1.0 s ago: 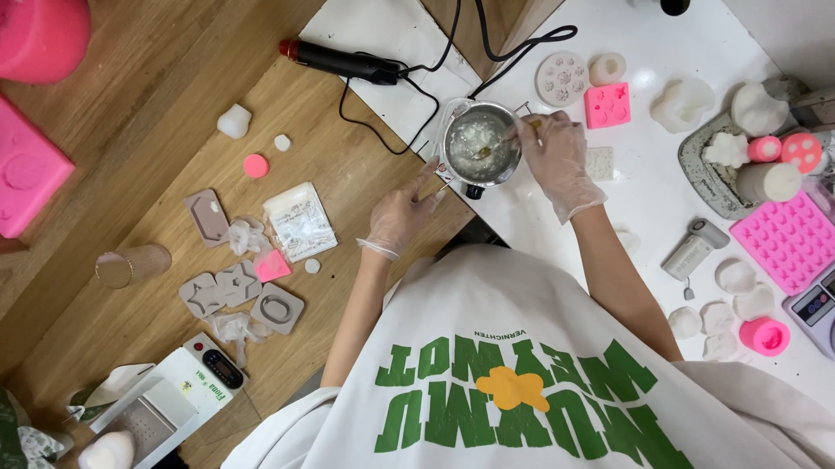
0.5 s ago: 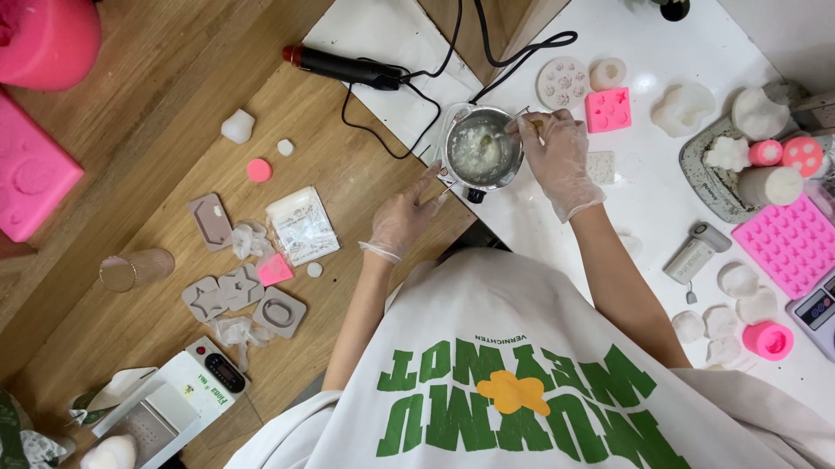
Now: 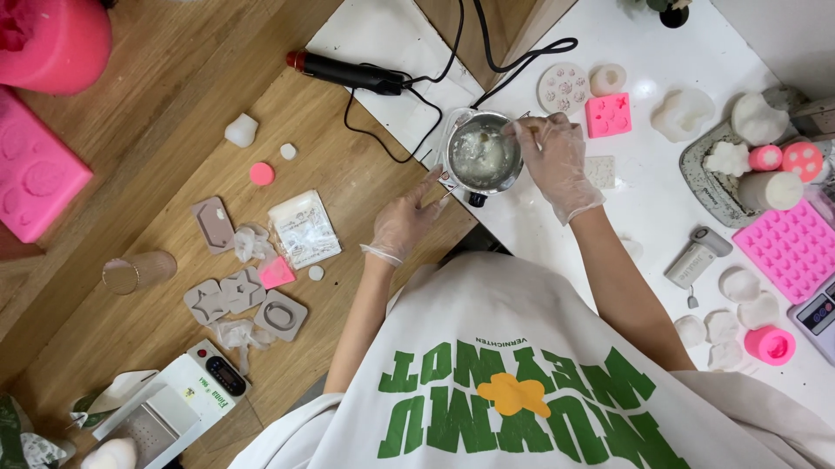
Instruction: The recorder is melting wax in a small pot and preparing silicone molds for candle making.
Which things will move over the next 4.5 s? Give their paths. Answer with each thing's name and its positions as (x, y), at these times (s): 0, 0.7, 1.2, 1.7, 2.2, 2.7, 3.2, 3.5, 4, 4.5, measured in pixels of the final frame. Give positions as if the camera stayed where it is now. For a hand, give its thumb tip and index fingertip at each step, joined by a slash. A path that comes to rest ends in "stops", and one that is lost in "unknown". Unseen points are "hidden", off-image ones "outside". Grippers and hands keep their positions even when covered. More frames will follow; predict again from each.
small stirring stick: (504, 133) (498, 136) (495, 144) (495, 140) (490, 139) (489, 152) (478, 150) (477, 148) (481, 147) (493, 149)
right hand: (506, 130)/(508, 138) (498, 137)/(502, 139) (501, 134)/(503, 135) (493, 150)/(487, 146) (490, 150)/(485, 147) (486, 144)/(483, 147) (476, 138)/(479, 142) (476, 142)/(481, 141) (475, 146)/(478, 143) (480, 148)/(482, 144)

